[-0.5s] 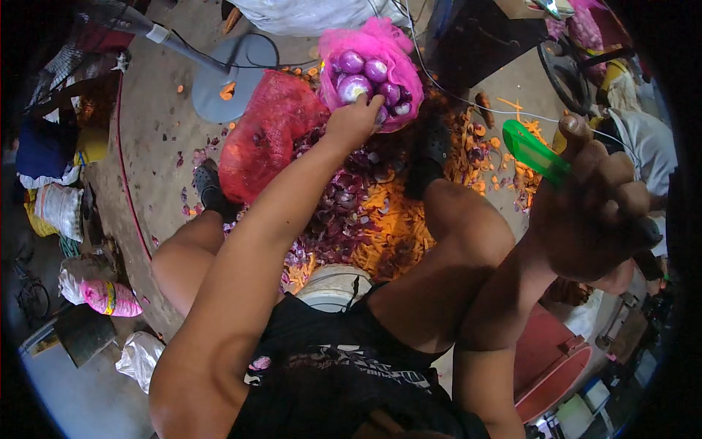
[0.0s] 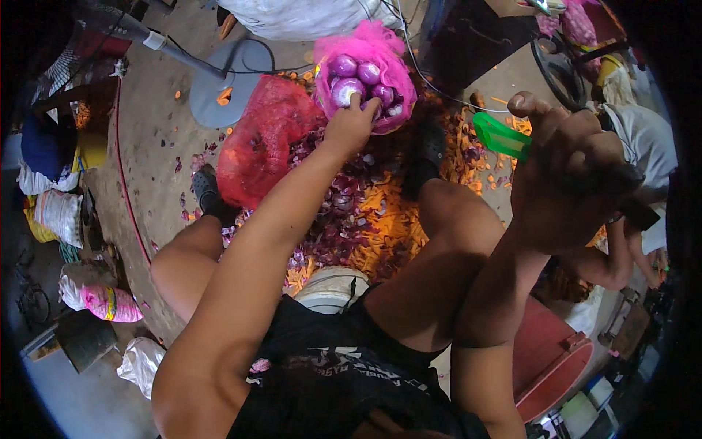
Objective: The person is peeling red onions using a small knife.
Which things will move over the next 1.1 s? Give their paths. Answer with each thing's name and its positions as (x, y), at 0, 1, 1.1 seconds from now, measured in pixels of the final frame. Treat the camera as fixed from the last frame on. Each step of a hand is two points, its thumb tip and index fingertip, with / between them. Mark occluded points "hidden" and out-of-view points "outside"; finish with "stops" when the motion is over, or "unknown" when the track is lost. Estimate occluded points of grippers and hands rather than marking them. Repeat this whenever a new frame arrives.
small green-handled knife: (505, 137) (436, 135) (433, 142)
peeled red onion: (374, 111) (323, 141) (323, 141)
left hand: (370, 121)/(377, 103) (204, 148)/(204, 152) (169, 163)/(172, 164)
right hand: (633, 187)/(581, 177) (497, 75)/(486, 59) (466, 72)/(461, 52)

